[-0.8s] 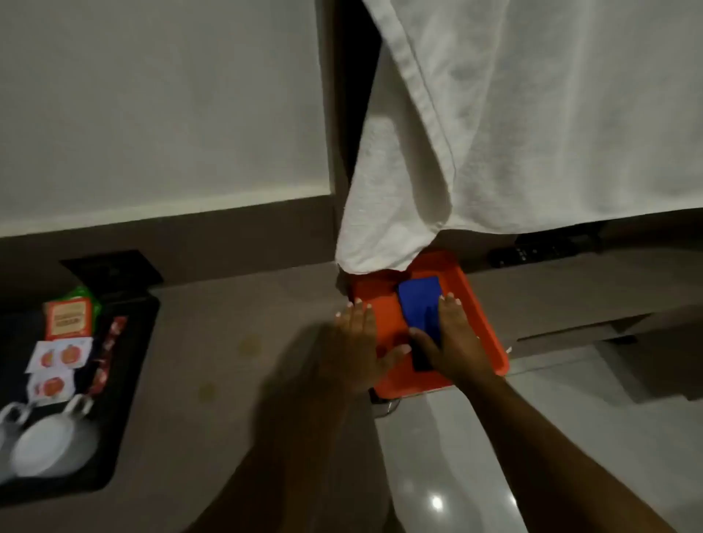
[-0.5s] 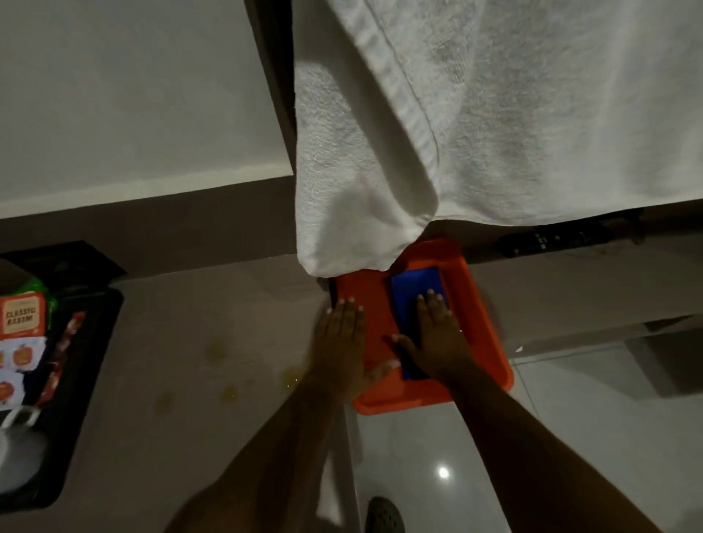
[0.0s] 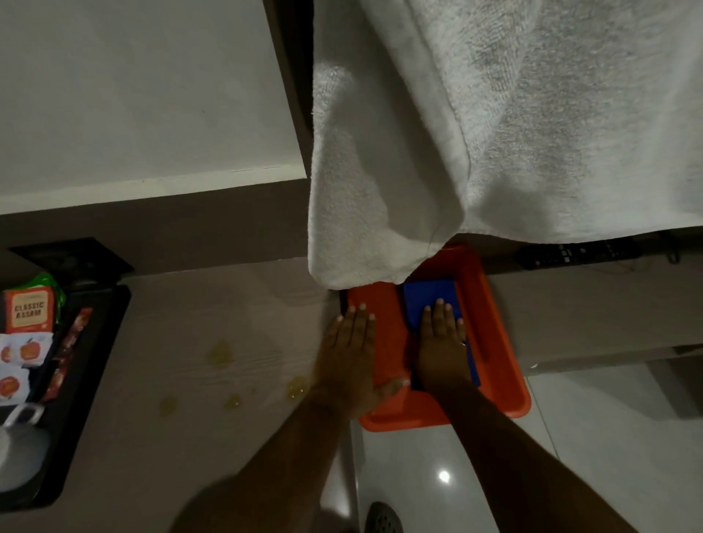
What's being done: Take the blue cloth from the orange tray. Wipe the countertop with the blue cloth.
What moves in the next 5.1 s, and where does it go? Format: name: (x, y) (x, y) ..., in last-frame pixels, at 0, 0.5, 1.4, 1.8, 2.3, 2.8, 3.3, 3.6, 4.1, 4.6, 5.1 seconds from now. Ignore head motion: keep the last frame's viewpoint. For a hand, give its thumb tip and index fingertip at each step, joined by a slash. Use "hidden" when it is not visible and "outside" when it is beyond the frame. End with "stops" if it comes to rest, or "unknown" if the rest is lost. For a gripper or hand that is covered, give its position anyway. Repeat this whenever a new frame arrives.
blue cloth: (437, 327) (416, 341) outside (291, 447) (308, 433) (251, 471) (181, 420) (256, 399) (234, 451) (156, 460) (190, 471)
left hand: (406, 376)/(369, 308) (353, 412)/(313, 336) outside outside (77, 516)/outside (70, 517)/outside (67, 520)/outside (78, 519)/outside (66, 520)/outside (69, 519)/outside (66, 519)/outside
right hand: (424, 336)/(432, 307) (423, 331)/(421, 322) outside/(222, 487) (269, 444)/(309, 408) (285, 434)/(311, 390) (236, 473)/(238, 420) (153, 426)/(173, 375) (237, 400)/(253, 356) (213, 460)/(228, 404) (128, 475)/(140, 419) (163, 471)/(198, 420)

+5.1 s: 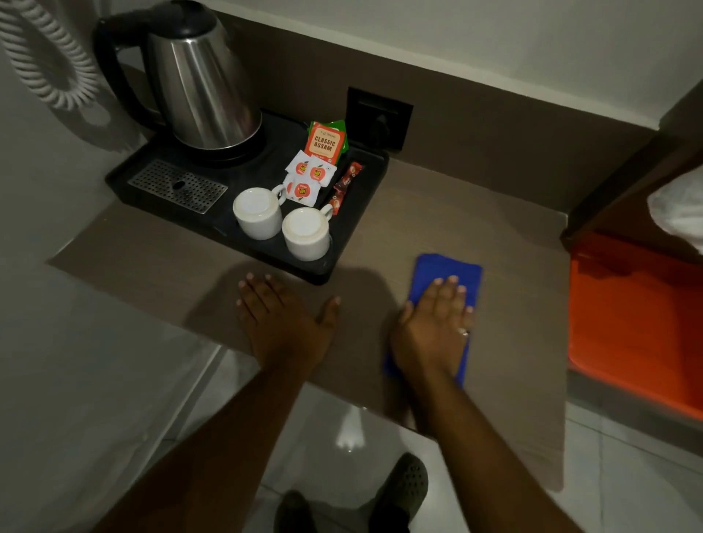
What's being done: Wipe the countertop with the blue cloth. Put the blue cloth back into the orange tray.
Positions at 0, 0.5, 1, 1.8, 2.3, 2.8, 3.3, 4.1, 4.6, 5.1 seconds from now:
blue cloth: (437, 313) (497, 329) (523, 358) (483, 233) (462, 238) (419, 276) (440, 334) (683, 338) (639, 331) (666, 328)
left hand: (334, 299)/(265, 280) (336, 300)/(264, 279) (335, 299)/(266, 279) (335, 299)/(266, 279) (334, 301)/(266, 279) (338, 301)/(271, 277) (337, 302)/(269, 278) (583, 342)/(555, 280) (634, 320)/(595, 266) (632, 311)/(598, 249)
right hand: (415, 303)/(446, 282) (469, 318)/(502, 299) (501, 348)/(526, 326) (462, 228)/(488, 214) (446, 236)/(456, 212) (396, 278)/(400, 246) (412, 333)/(432, 297) (702, 316)/(683, 308) (621, 321)/(644, 305) (646, 307)/(678, 298)

